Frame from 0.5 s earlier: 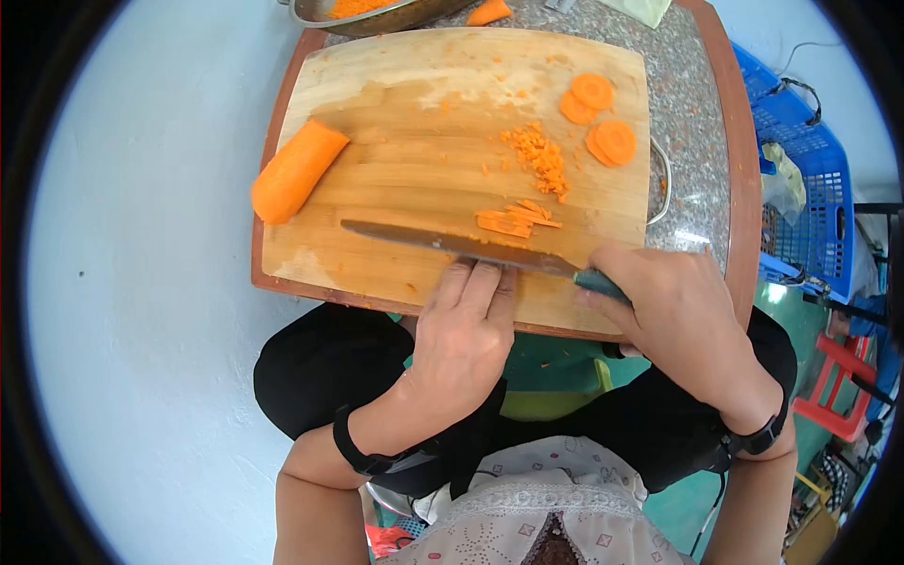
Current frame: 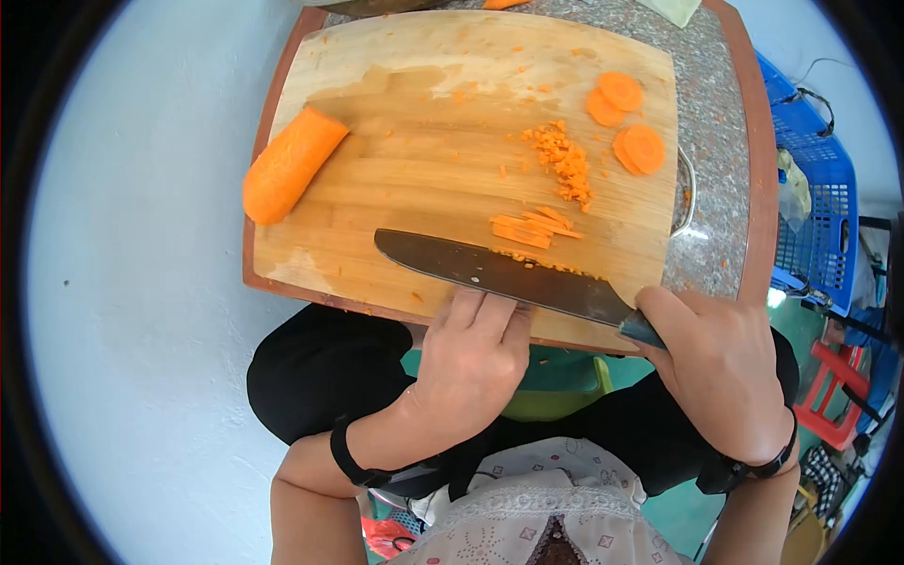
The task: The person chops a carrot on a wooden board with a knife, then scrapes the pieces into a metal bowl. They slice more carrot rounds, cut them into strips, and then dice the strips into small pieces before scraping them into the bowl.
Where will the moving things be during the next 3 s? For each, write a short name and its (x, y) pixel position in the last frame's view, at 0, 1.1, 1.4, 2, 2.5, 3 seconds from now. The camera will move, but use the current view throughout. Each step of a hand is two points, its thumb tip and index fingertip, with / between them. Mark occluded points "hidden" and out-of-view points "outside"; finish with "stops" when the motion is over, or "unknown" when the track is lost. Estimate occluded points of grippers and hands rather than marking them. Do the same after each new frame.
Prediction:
left hand: (509, 337)/(516, 297) (508, 335)/(517, 290) (508, 336)/(517, 290) (507, 338)/(516, 277) stops
right hand: (657, 335)/(657, 314) (657, 332)/(664, 313) (659, 319)/(660, 302) (615, 325)/(649, 312) (617, 329)/(649, 315) (624, 331)/(660, 319)

